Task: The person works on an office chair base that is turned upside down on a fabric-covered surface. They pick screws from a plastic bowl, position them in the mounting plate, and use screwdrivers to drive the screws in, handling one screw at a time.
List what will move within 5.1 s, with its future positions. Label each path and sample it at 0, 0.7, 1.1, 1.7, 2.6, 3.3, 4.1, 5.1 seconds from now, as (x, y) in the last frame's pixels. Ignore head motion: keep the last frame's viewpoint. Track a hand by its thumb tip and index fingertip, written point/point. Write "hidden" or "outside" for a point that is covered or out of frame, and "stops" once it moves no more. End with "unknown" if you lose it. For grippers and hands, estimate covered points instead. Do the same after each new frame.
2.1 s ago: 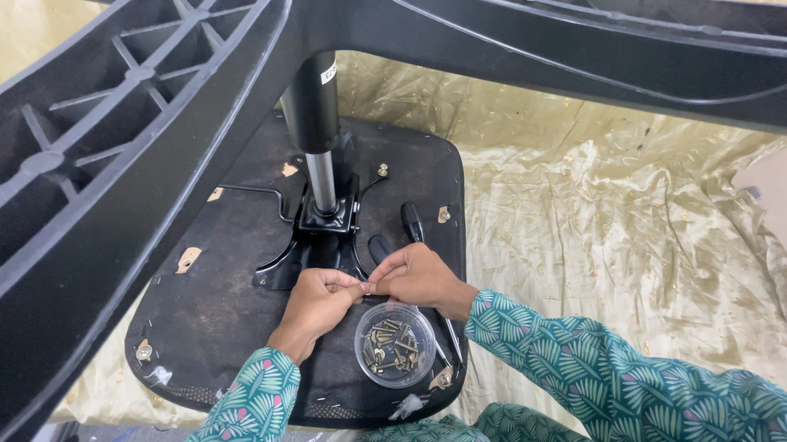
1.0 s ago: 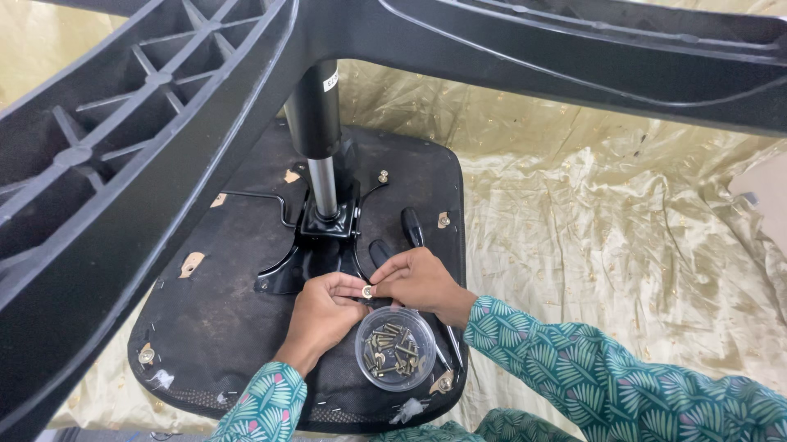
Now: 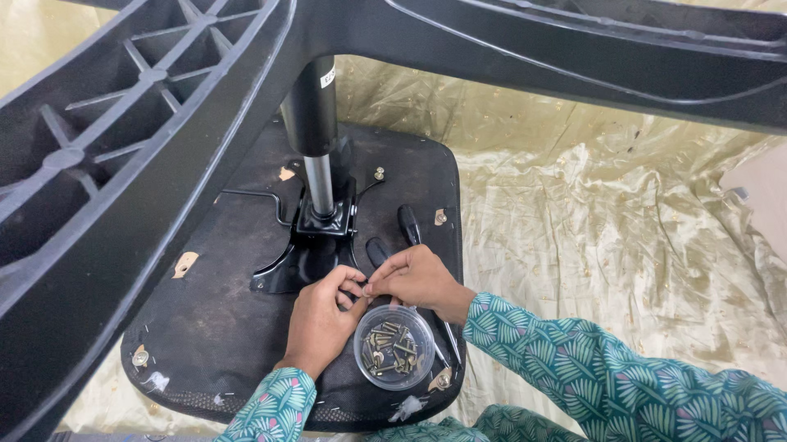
long black-handled screwdriver: (411, 233) (411, 233) (411, 233) (412, 233) (413, 237) (416, 235) (416, 234) (408, 173)
right hand: (369, 288)/(371, 290) (381, 277)/(381, 283) (383, 280)/(379, 284) (416, 263)/(419, 246) (422, 271)/(429, 244) (422, 273)/(427, 246) (420, 269)/(430, 244) (409, 210)/(418, 172)

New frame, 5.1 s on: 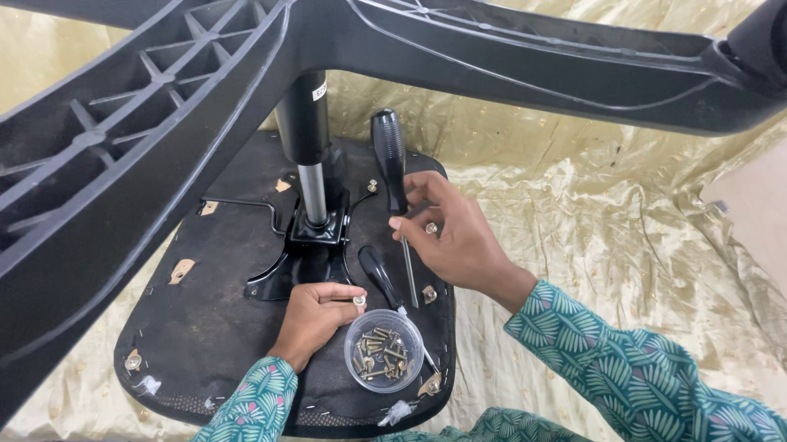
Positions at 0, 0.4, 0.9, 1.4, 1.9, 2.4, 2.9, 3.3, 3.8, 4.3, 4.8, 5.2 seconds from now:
long black-handled screwdriver: (395, 187) (391, 216) (391, 226) (390, 228) (370, 224) (362, 223) (372, 221) (376, 211) (362, 218) (365, 210) (358, 212) (360, 218)
right hand: (396, 222)/(405, 187) (379, 249)/(387, 216) (379, 258)/(385, 225) (377, 261)/(384, 226) (360, 259)/(355, 222) (350, 255)/(346, 220) (352, 254)/(361, 217) (357, 244)/(364, 207) (354, 250)/(346, 218) (353, 243)/(354, 223) (345, 246)/(359, 226) (345, 248)/(343, 209)

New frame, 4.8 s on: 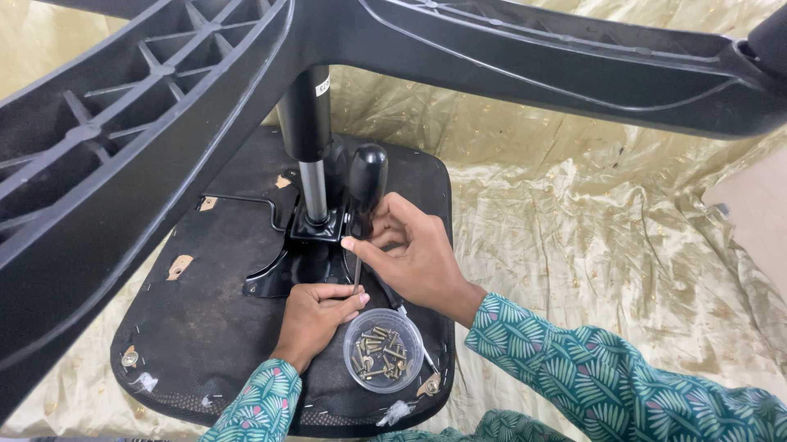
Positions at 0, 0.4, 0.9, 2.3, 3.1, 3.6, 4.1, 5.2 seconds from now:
long black-handled screwdriver: (363, 209) (364, 214) (430, 220) (409, 219) stops
black-handled screwdriver: (390, 295) (390, 295) (390, 295) (375, 276) (407, 282) (438, 247) (428, 236) (332, 258)
clear plastic bowl of screws: (382, 351) (382, 351) (382, 351) (382, 351) (382, 344) (397, 279) (390, 250) (373, 255)
right hand: (350, 243)/(364, 223) (350, 245)/(348, 206) (438, 240)/(439, 252) (380, 293)/(399, 283) (393, 323)/(410, 303) (419, 273)/(431, 265) (411, 254)/(417, 250) (338, 243)/(350, 257)

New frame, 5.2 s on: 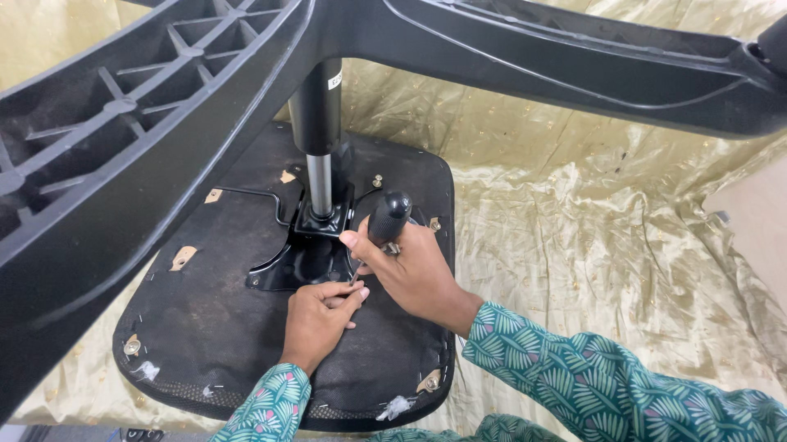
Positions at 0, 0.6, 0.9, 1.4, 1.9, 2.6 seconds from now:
black-handled screwdriver: (382, 230) (401, 219) (405, 222) (367, 225) (374, 223) (380, 245)
right hand: (347, 237)/(359, 251) (377, 228)/(378, 228) (383, 230)/(382, 233) (354, 254)/(352, 244) (348, 257)/(370, 249) (367, 268)/(382, 269)

